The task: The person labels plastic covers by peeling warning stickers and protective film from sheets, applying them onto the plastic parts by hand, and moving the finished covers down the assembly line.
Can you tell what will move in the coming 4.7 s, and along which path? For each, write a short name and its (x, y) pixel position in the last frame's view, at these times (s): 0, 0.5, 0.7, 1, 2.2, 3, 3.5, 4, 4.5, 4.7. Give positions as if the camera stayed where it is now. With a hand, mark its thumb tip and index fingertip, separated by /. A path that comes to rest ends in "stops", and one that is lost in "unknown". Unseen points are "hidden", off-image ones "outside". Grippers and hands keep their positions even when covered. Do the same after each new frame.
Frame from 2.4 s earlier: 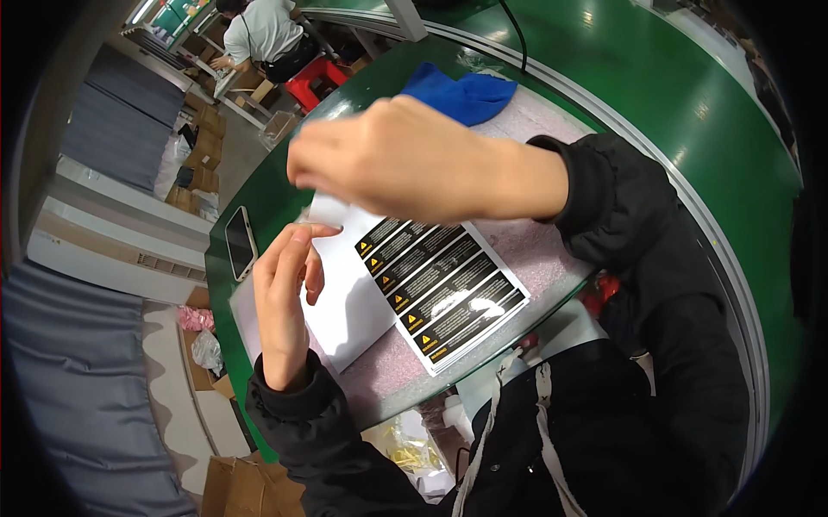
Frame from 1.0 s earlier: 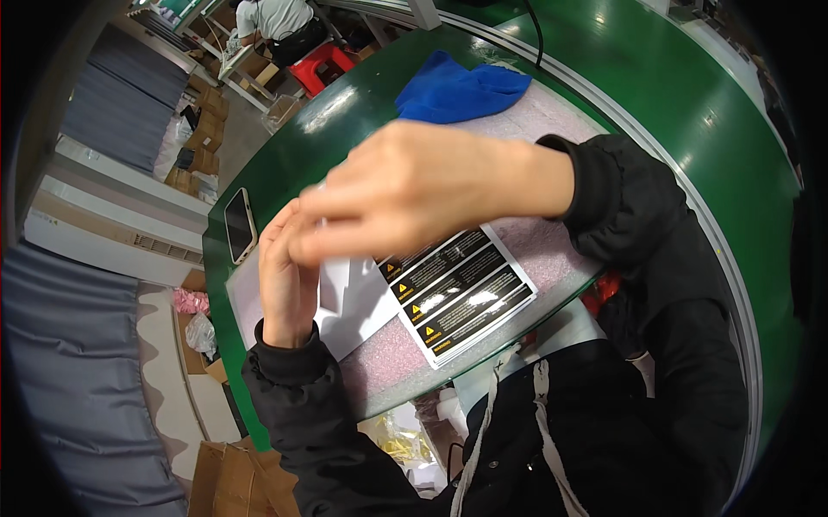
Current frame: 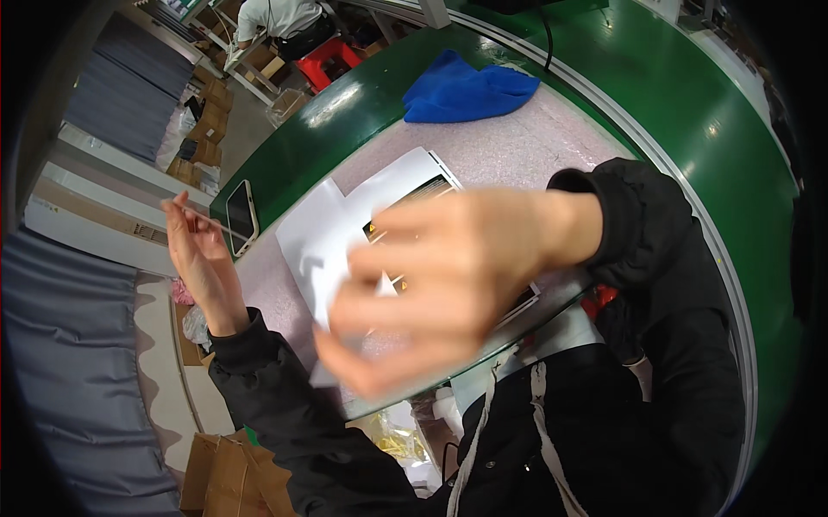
black warning sticker: (207, 220) (230, 227) (243, 217) (249, 200) (180, 111) (213, 137) (222, 118) (253, 138) (478, 181) (469, 180)
black warning sticker: (323, 371) (361, 311) (354, 293) (343, 269) hidden (359, 180) (359, 185) (608, 48) (661, 33) (670, 45)
long black plastic cover: hidden hidden (599, 22) (599, 22) (599, 22) (599, 22) (599, 22) (599, 22) (602, 38) (606, 40)
left hand: (171, 208)/(187, 192) (194, 254)/(202, 200) (211, 268)/(216, 207) (214, 252)/(226, 202) (255, 265)/(249, 168) (233, 288)/(248, 179) (248, 285)/(252, 183) (335, 225)/(294, 173) (433, 256)/(417, 201) (434, 256)/(418, 202)
right hand: (372, 319)/(361, 323) (347, 246)/(318, 232) (333, 226)/(311, 213) (338, 227)/(348, 223) (327, 178)/(328, 169) (326, 208)/(319, 144) (373, 169)/(375, 147) outside (629, 21)/(664, 39) (634, 33)/(674, 50)

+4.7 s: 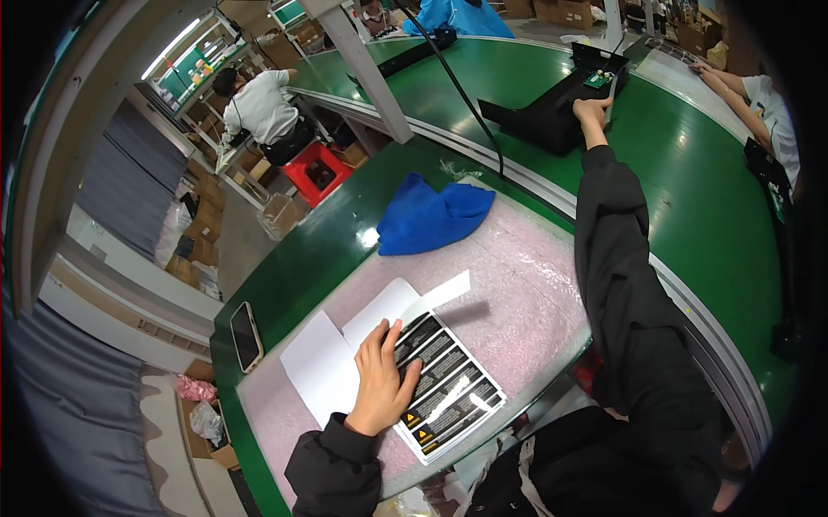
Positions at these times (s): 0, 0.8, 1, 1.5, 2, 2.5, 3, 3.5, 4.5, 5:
black warning sticker: (437, 296) (437, 302) (371, 319) outside (290, 478) (283, 469) (283, 452) (295, 429) (328, 425) (328, 421)
black warning sticker: (611, 96) hidden hidden hidden (494, 446) (553, 392) (532, 392) (535, 377) (543, 355) (545, 353)
long black plastic cover: (554, 111) (702, 35) (719, 67) (281, 283) (423, 373) (422, 369) (421, 360) (417, 357) (453, 338) (470, 325)
left hand: (417, 363)/(397, 322) (412, 361)/(381, 319) (386, 411)/(316, 369) outside (468, 458)/(346, 463) (498, 457)/(355, 442) (479, 440)/(352, 432) (472, 422)/(352, 418) (464, 414)/(352, 415) (464, 412)/(356, 412)

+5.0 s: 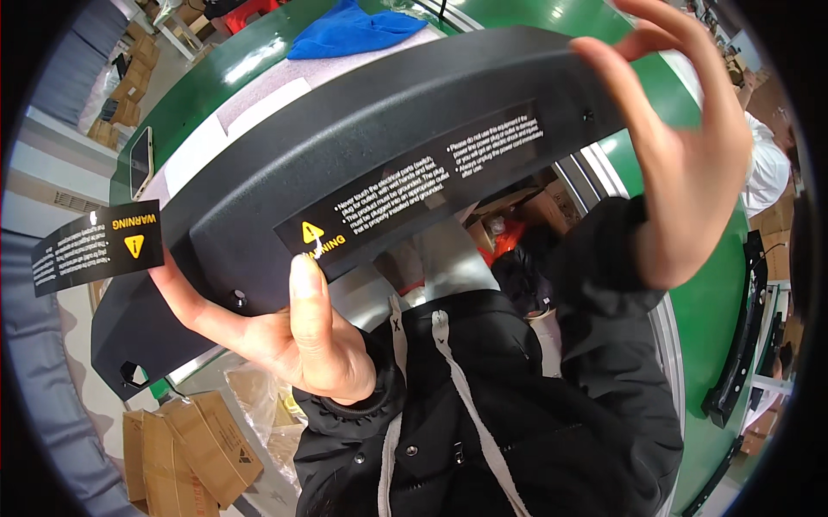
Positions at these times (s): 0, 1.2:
black warning sticker: (420, 181) (616, 402)
long black plastic cover: (349, 162) (347, 196)
left hand: (282, 262)/(149, 243) (559, 469)/(299, 408)
right hand: (539, 75)/(564, 7) (706, 245)/(666, 198)

